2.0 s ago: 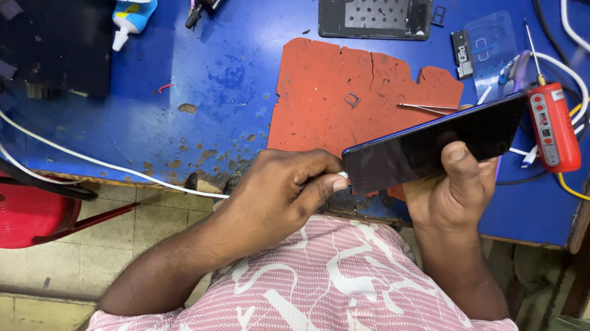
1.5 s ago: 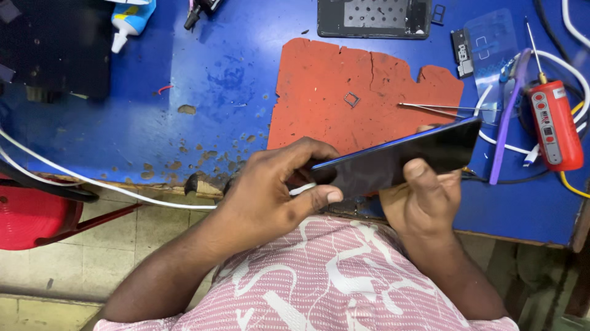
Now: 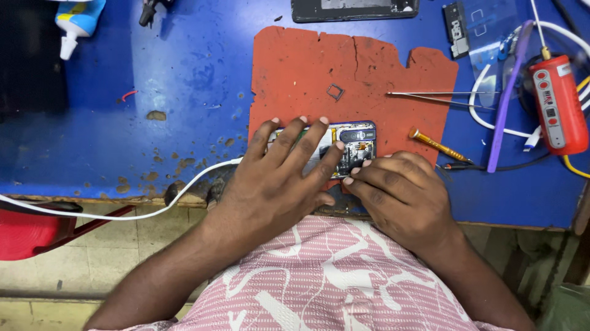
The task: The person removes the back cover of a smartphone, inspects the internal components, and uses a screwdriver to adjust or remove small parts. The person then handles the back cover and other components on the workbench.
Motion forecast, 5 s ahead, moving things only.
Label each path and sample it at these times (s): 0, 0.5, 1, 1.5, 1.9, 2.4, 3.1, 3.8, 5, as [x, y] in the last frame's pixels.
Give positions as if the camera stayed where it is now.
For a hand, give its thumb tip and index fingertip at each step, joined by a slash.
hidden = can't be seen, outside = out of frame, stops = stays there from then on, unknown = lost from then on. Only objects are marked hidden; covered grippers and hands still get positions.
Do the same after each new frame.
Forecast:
gold precision screwdriver: [441, 147] [441, 147] [443, 139] [412, 55] [371, 56] [438, 71] [432, 75] [510, 85] [450, 139]
left hand: [332, 200]/[334, 145] [311, 182]/[334, 150] [314, 185]/[332, 149] [248, 91]/[271, 84] outside/[292, 7] [350, 110]/[342, 86] [338, 99]/[336, 87] [337, 125]/[356, 79] [332, 168]/[349, 161]
right hand: [356, 187]/[350, 180] [413, 158]/[407, 154] [429, 142]/[440, 135] [406, 65]/[456, 27] [376, 71]/[413, 25] [438, 86]/[505, 61] [398, 106]/[446, 87] [479, 101]/[545, 75] [443, 163]/[504, 134]

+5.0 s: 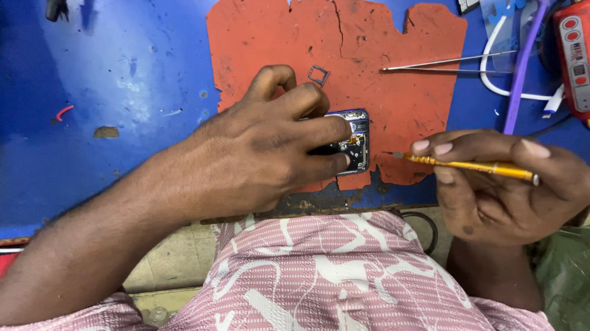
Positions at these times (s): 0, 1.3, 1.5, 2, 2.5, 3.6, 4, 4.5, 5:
gold precision screwdriver: [464, 165] [429, 149] [402, 153] [393, 169] [398, 164] [438, 164] [435, 156] [432, 149] [400, 143]
left hand: [320, 179]/[339, 168] [286, 176]/[286, 168] [286, 178]/[291, 163] [287, 175]/[303, 171] [293, 185]/[307, 173] [304, 174]/[325, 145] [302, 177]/[321, 146] [302, 180]/[323, 147] [297, 182]/[326, 146]
right hand: [447, 161]/[525, 136] [407, 143]/[444, 122] [388, 150]/[416, 125] [379, 169]/[402, 150] [394, 170]/[423, 145] [435, 160]/[507, 125] [431, 152]/[488, 126] [418, 145]/[482, 122] [391, 146]/[426, 118]

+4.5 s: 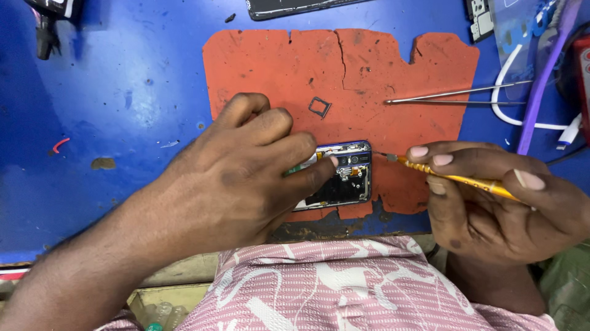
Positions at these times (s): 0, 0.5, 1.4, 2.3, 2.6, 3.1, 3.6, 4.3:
blue smartphone with open back: [309, 177] [309, 177] [309, 177] [309, 177] [309, 177] [309, 177] [296, 173] [323, 186]
gold precision screwdriver: [450, 177] [414, 172] [406, 166] [406, 164] [406, 163] [416, 176] [360, 190] [415, 196]
left hand: [305, 205]/[328, 170] [299, 206]/[331, 168] [303, 199]/[336, 175] [305, 198]/[336, 173] [306, 195]/[340, 174] [314, 191]/[342, 171] outside [264, 218]/[269, 200]
right hand: [433, 167]/[513, 157] [403, 169]/[446, 152] [381, 178]/[402, 161] [380, 190]/[383, 169] [379, 173]/[392, 159] [381, 188]/[394, 159] [339, 208]/[340, 154] [377, 203]/[400, 154]

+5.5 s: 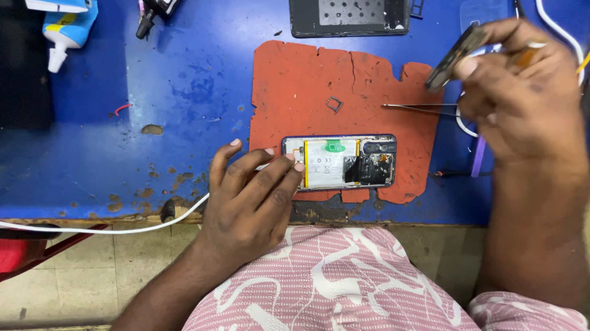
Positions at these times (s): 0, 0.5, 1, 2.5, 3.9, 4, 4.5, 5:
gold precision screwdriver: [527, 55] [367, 249] [359, 219] [330, 212] [477, 64] [451, 32] [441, 46] [429, 62]
small black speaker module: [454, 58] [311, 201] [306, 190] [295, 168] [301, 168] stops
left hand: [287, 190]/[298, 167] [303, 195]/[306, 168] [292, 183]/[280, 156] [281, 195]/[285, 185] [288, 201]/[288, 203] [289, 201]/[289, 202] [289, 208]/[291, 200] [288, 206]/[291, 195]
right hand: [471, 70]/[479, 49] [335, 215]/[328, 211] [309, 217]/[316, 177] [314, 194]/[300, 168] [471, 75]/[490, 56] [471, 49]/[468, 50] outside/[449, 13] [413, 77]/[457, 60]

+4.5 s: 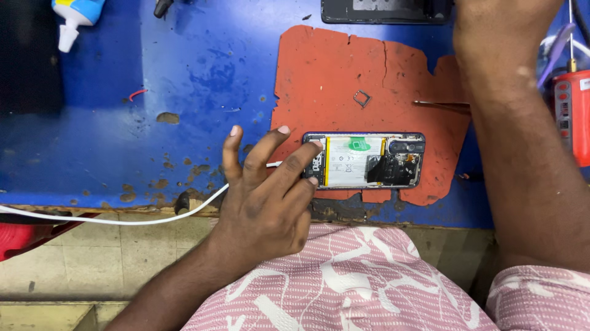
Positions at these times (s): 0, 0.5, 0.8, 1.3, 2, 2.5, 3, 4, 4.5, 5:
gold precision screwdriver: [474, 33] [463, 50] [387, 135] [369, 137] hidden hidden hidden hidden outside outside
left hand: [301, 200]/[303, 191] [301, 197]/[304, 186] [302, 197]/[305, 185] [302, 197]/[305, 186] [304, 198]/[304, 191] [302, 201]/[303, 188] [300, 200]/[302, 188] [301, 198]/[303, 188] [302, 197]/[305, 186] [295, 196]/[312, 173]
right hand: outside [443, 66]/[495, 48] [379, 136]/[422, 129] [366, 142]/[397, 134] [348, 172]/[328, 158] [310, 144]/[320, 117] [311, 148]/[313, 118] [316, 161]/[302, 131] [421, 4]/outside outside

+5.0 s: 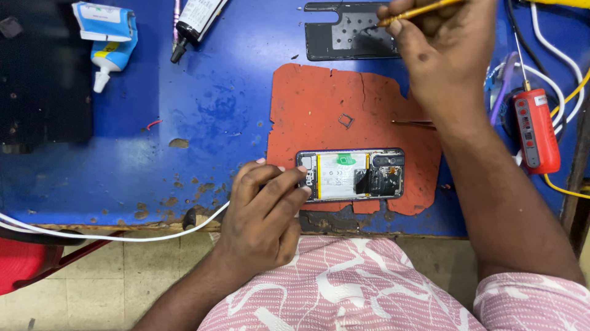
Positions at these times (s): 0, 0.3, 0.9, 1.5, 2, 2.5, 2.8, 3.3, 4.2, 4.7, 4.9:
gold precision screwdriver: [419, 11] [420, 84] [365, 181] [365, 182] [365, 183] [368, 182] [368, 183] [378, 179] [340, 207] hidden hidden
left hand: [290, 212]/[303, 190] [296, 193]/[292, 178] [310, 188]/[299, 168] [309, 189]/[297, 174] [302, 186]/[300, 178] [306, 184]/[300, 175] [308, 187]/[301, 177] [301, 184]/[299, 176] [290, 211]/[297, 198] [290, 208]/[301, 193] [287, 209]/[301, 192]
right hand: [397, 20]/outside [399, 92]/[453, 64] [347, 187]/[383, 172] [352, 188]/[390, 173] [349, 189]/[385, 174] [354, 186]/[396, 172] [351, 189]/[391, 173] [360, 183]/[404, 167] [337, 210]/[344, 206] [337, 233]/[322, 219] [330, 232]/[326, 221]

